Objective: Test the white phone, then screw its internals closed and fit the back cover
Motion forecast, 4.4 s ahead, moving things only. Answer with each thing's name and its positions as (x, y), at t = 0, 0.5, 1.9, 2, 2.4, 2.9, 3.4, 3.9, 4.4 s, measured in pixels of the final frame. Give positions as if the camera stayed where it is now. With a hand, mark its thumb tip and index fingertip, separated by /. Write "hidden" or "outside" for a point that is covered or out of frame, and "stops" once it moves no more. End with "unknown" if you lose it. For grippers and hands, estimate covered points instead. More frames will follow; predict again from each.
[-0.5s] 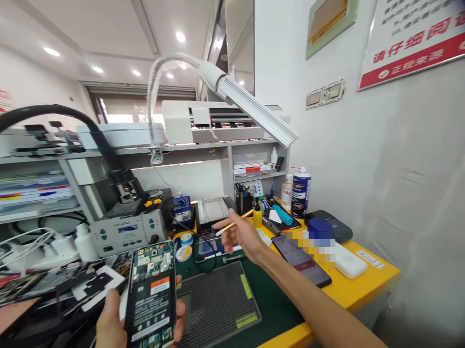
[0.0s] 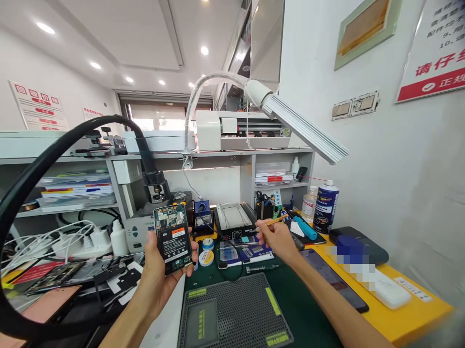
white smartphone with open back: (174, 238) (175, 247) (173, 248) (173, 249) (177, 247) (179, 253) (211, 247) (221, 252) (227, 254)
gold-handled precision knife: (267, 224) hidden (243, 244) stops
left hand: (160, 229)/(189, 231) (165, 235)/(191, 240) (165, 242)/(188, 241) (165, 242)/(188, 241) (167, 242)/(190, 240) (170, 250)/(188, 245) (216, 258)/(202, 238) (224, 264)/(207, 243) (228, 264)/(211, 245)

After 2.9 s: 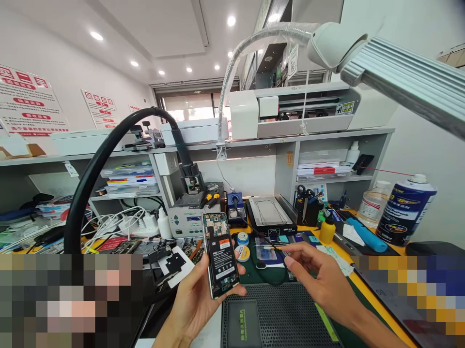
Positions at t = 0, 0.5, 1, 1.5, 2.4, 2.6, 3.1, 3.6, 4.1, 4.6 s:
white smartphone with open back: (221, 255) (253, 253) (266, 261) (272, 263) (271, 265) (271, 265) (271, 265) (255, 264) (211, 303) (254, 266)
left hand: (211, 251)/(229, 247) (260, 267)/(243, 241) (268, 273)/(248, 246) (273, 273)/(253, 250) (265, 274)/(252, 252) (266, 275)/(252, 253) (270, 275)/(251, 252) (267, 272)/(248, 252) (188, 295)/(210, 283) (266, 273)/(241, 257)
right hand: (286, 255)/(281, 254) (280, 297)/(258, 255) (274, 284)/(258, 256) (271, 276)/(261, 256) (269, 276)/(260, 258) (270, 277)/(261, 259) (282, 265)/(267, 251) (290, 269)/(273, 255) (285, 281)/(277, 277) (285, 256)/(254, 257)

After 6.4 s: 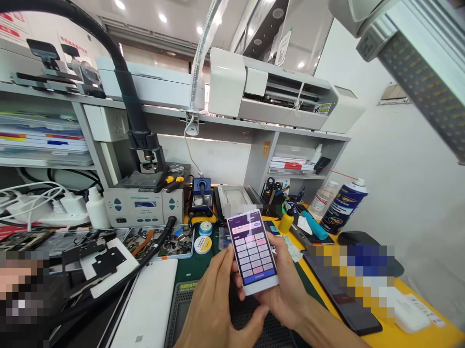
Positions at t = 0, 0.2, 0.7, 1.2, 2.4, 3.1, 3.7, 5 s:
white smartphone with open back: (252, 249) (252, 251) (249, 253) (247, 253) (239, 263) stops
left hand: (249, 301)/(232, 248) (248, 299)/(232, 248) (231, 276)/(234, 248) (230, 269)/(234, 250) (246, 264)/(240, 261) (241, 273)/(240, 254) (240, 276)/(242, 252) (238, 282)/(241, 252)
right hand: (261, 233)/(233, 245) (260, 234)/(232, 246) (259, 235)/(235, 247) (256, 235)/(231, 248) (248, 246)/(233, 245) stops

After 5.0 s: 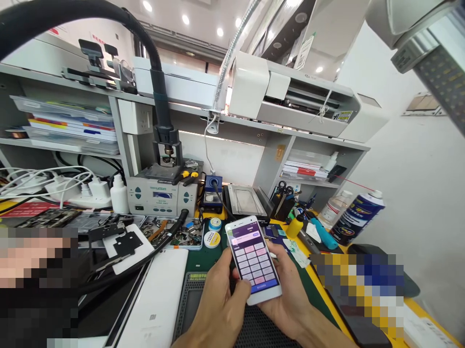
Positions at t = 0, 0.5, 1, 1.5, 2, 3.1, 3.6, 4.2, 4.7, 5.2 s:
white smartphone with open back: (253, 259) (253, 260) (251, 263) (250, 263) (250, 264) (251, 264) (251, 263) (244, 269) (217, 314) (219, 317)
left hand: (249, 277)/(252, 249) (248, 271)/(251, 253) (250, 260)/(250, 250) (256, 265)/(249, 252) (251, 258)/(250, 254) (241, 263)/(246, 259) (217, 239)/(228, 242) (150, 210)/(164, 204) (197, 247)/(208, 258) (193, 244)/(206, 254)
right hand: (261, 242)/(244, 246) (261, 242)/(243, 250) (258, 245)/(245, 248) (259, 247)/(242, 246) (260, 247)/(242, 249) (259, 245)/(245, 255) (261, 243)/(232, 261) (248, 259)/(229, 278) (221, 347)/(209, 293) (227, 345)/(210, 296)

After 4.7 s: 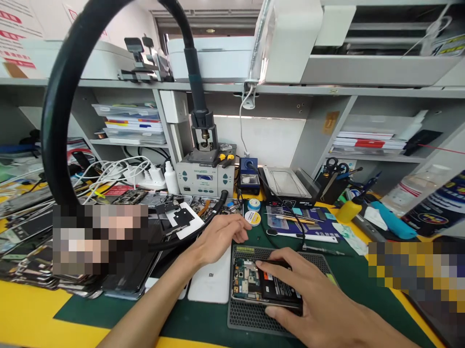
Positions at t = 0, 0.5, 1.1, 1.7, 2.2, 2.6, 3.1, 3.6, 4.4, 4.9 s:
left hand: (243, 223)/(254, 235) (238, 221)/(250, 231) (242, 223)/(250, 235) (244, 224)/(249, 236) (254, 238)/(253, 236) (272, 321)/(304, 305) (270, 318)/(293, 298) (275, 337)/(288, 308) (175, 238)/(176, 225) (168, 225)/(161, 231)
right hand: (275, 312)/(258, 265) (279, 312)/(258, 268) (278, 313)/(257, 265) (284, 320)/(259, 269) (336, 229)/(350, 263) (336, 225)/(352, 258) (343, 219)/(356, 251) (341, 220)/(355, 252) (346, 222)/(358, 255) (351, 222)/(366, 259)

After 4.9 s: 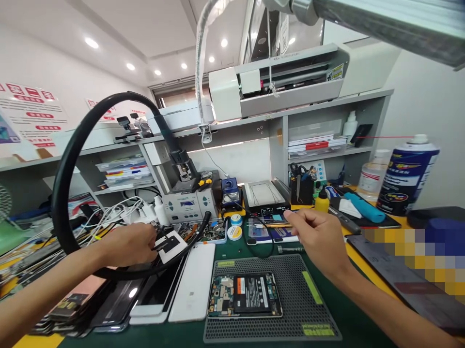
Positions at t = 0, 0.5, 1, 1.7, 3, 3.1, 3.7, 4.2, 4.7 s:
black plastic phone midframe: (158, 242) (168, 227) (185, 262) (192, 286) stops
left hand: (150, 249)/(144, 255) (168, 242)/(160, 249) (182, 290)/(177, 296) unknown
right hand: (286, 211)/(303, 240) (283, 214)/(304, 242) (281, 217)/(301, 246) (285, 212)/(304, 239) (282, 203)/(280, 208) (281, 206)/(282, 212) (242, 216)/(240, 209) (244, 214)/(242, 207) (248, 218)/(246, 210)

